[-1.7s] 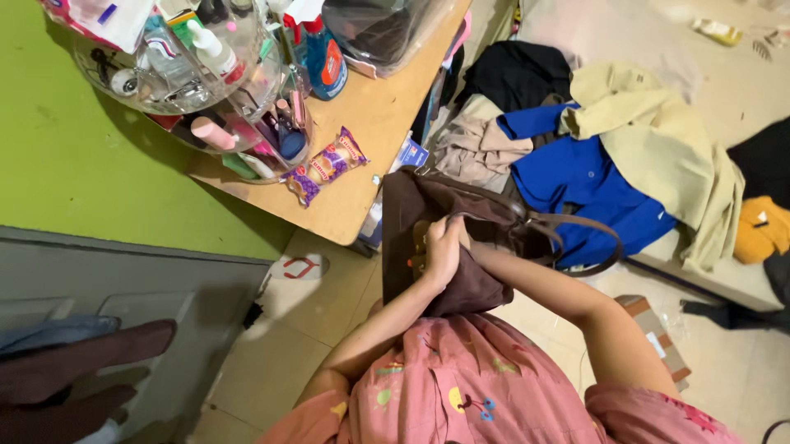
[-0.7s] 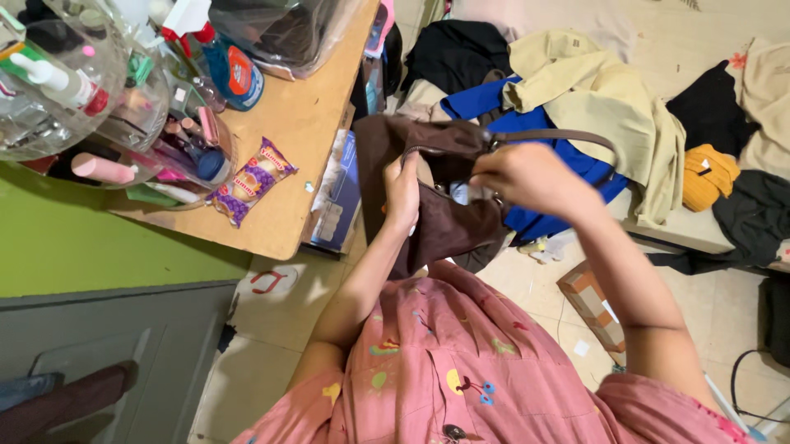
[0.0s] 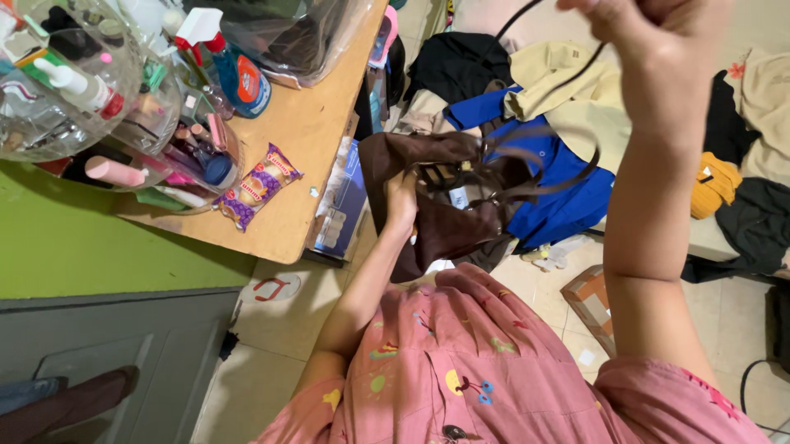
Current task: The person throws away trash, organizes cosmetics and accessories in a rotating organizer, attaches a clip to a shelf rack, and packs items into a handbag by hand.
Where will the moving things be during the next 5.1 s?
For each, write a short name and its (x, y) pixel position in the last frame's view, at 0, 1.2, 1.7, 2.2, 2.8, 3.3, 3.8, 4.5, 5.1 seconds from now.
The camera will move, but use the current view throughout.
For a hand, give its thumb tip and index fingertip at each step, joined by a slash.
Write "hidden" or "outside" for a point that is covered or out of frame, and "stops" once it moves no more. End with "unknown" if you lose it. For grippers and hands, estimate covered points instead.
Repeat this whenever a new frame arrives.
brown handbag: (432, 203) (427, 199) (473, 270) outside outside outside outside outside outside
black charger with cable: (543, 80) hidden hidden outside outside outside outside outside hidden
left hand: (413, 169)/(423, 178) (447, 179)/(444, 187) (483, 262)/(478, 255) outside outside outside outside outside outside

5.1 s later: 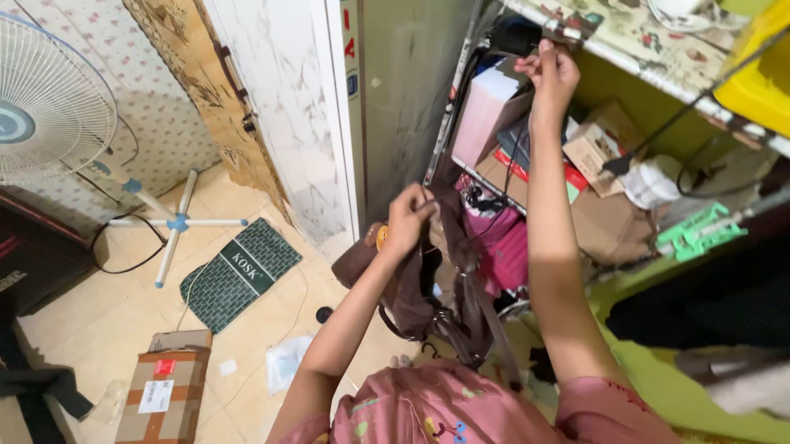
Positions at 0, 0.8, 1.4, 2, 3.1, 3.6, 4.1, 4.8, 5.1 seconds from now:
brown handbag: (430, 281) (441, 238) (442, 235) (439, 247) (342, 406) outside outside outside outside
black charger with cable: (516, 44) (512, 57) (502, 99) (514, 73) hidden hidden hidden hidden hidden
left hand: (435, 206)/(424, 202) (467, 150)/(464, 113) (466, 149)/(462, 110) (467, 168)/(467, 127) (297, 378)/(300, 380) outside outside outside outside
right hand: (550, 43)/(539, 58) (513, 18)/(507, 28) (486, 117)/(490, 113) (501, 44)/(503, 41) (405, 367)/(374, 344) (300, 440)/outside outside outside outside

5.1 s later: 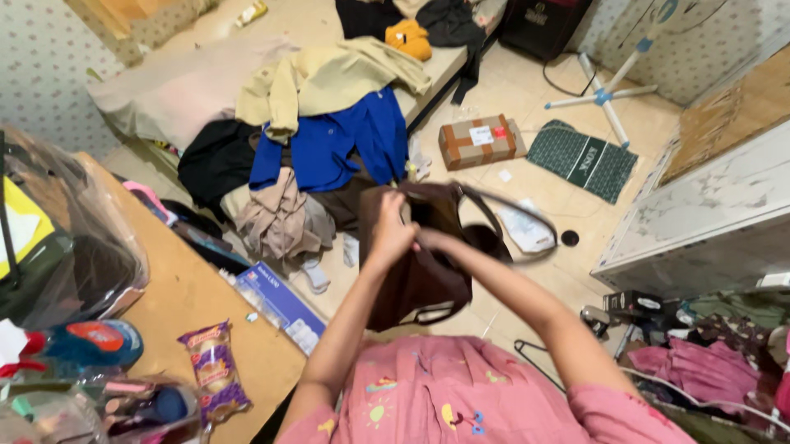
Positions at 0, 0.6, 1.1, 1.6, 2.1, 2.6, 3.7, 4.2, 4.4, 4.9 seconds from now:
brown handbag: (417, 257) (364, 208) (357, 243) (331, 226) (338, 254) (334, 309) (346, 330) (315, 295) (315, 273) (253, 271)
sunglasses: hidden (428, 157) (354, 139) (252, 149) (148, 291) outside outside hidden hidden hidden
left hand: (415, 227)/(407, 195) (371, 201)/(356, 167) (356, 223)/(335, 200) (339, 228)/(308, 215) (341, 248)/(313, 240) (338, 291)/(332, 283) (342, 319)/(326, 305) (292, 287)/(262, 268) (300, 268)/(268, 247) (263, 334)/(195, 315)
right hand: (418, 243)/(406, 230) (438, 132)/(439, 122) (351, 112)/(337, 99) (274, 134)/(241, 121) (166, 267)/(130, 277) outside outside (316, 257)/(302, 266) (328, 258)/(310, 251) (288, 224)/(245, 222)

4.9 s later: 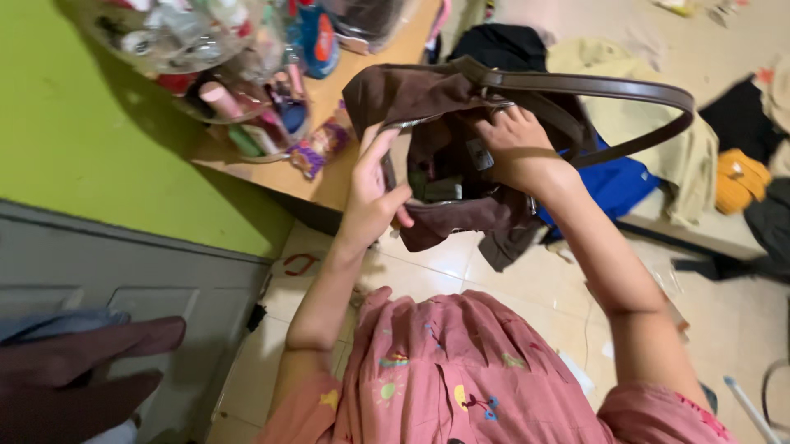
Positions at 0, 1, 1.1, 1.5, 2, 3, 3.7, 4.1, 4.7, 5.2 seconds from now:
brown handbag: (447, 154) (389, 175) (389, 180) (392, 166) (406, 158) (409, 165) (418, 172) (415, 169) (419, 165) (420, 146)
pink cosmetic tube: hidden hidden hidden (483, 93) (372, 43) (361, 37) stops
small green bottle with purple cap: hidden hidden hidden hidden hidden hidden hidden hidden (436, 122) (365, 45)
left hand: (407, 186)/(407, 125) (375, 184)/(363, 134) (379, 182)/(367, 133) (396, 176)/(386, 127) (396, 173)/(378, 132) (392, 151)/(381, 112) (405, 158)/(393, 123) (405, 155)/(393, 118) (402, 156)/(392, 120) (399, 155)/(389, 118)
right hand: (492, 165)/(481, 127) (378, 178)/(378, 175) (397, 177)/(396, 173) (543, 83)/(529, 79) (381, 23)/(378, 15) (408, 179)/(398, 165) (394, 184)/(386, 174) (397, 187)/(389, 178) (469, 105)/(464, 95) (370, 45)/(372, 38)

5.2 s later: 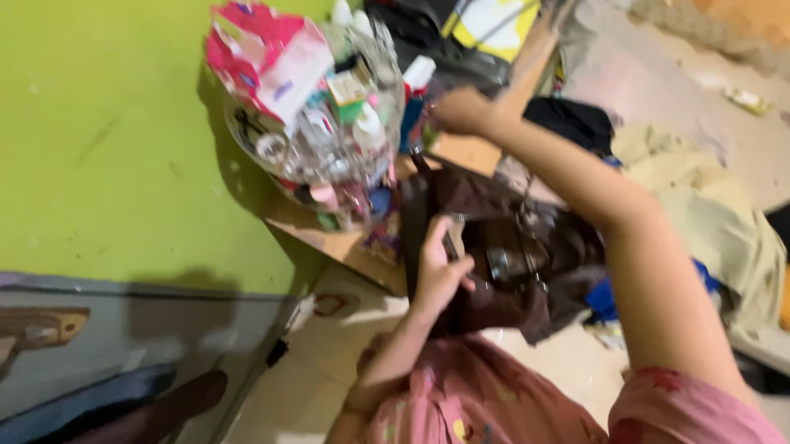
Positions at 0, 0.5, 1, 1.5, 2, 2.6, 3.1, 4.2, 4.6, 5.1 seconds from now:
brown handbag: (494, 253) (489, 244) (485, 268) (488, 273) (492, 272) (490, 272) (482, 285) (507, 268) (503, 263) (482, 268)
small green bottle with purple cap: (432, 123) (424, 153) stops
small rectangular cosmetic case: hidden hidden hidden hidden hidden hidden (438, 293) (349, 229) (345, 231) (341, 253)
left hand: (470, 259)/(462, 217) (459, 256)/(452, 212) (463, 253)/(456, 211) (460, 255)/(449, 214) (460, 256)/(449, 215) (458, 258)/(447, 216) (453, 259)/(442, 219) (456, 242)/(451, 228) (458, 235)/(452, 214) (449, 244)/(444, 206)
right hand: (438, 125)/(440, 118) (441, 118)/(440, 107) (479, 246)/(480, 242) (448, 260)/(446, 258) (451, 287)/(447, 279) (458, 300)/(451, 287) (486, 264)/(487, 244) (368, 185)/(385, 174) (383, 191)/(372, 181) (465, 255)/(470, 246)

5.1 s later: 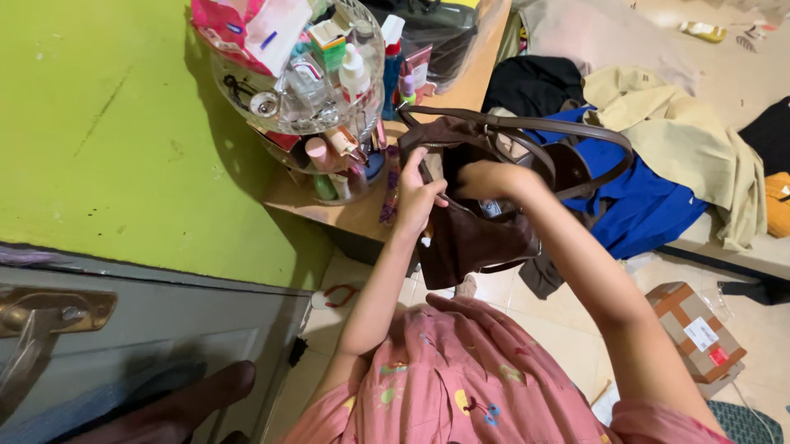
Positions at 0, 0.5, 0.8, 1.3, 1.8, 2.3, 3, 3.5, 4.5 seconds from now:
brown handbag: (479, 200) (481, 204) (490, 211) (499, 212) (498, 223) (501, 225) (456, 221) (459, 253) (455, 265)
glass perfume bottle: hidden hidden hidden hidden hidden hidden (680, 58) (416, 92) (398, 116)
left hand: (444, 181)/(435, 147) (450, 190)/(437, 153) (463, 201)/(450, 165) (474, 209)/(465, 169) (476, 215)/(470, 174) (490, 219)/(480, 176) (447, 232)/(450, 185) (477, 289)/(460, 245) (476, 290)/(456, 247)
right hand: (461, 195)/(465, 188) (416, 228)/(416, 219) (433, 233)/(434, 224) (459, 239)/(460, 227) (460, 239)/(462, 228) (481, 261)/(484, 248) (739, 79)/(695, 93) (425, 102)/(408, 108) (397, 120)/(396, 117)

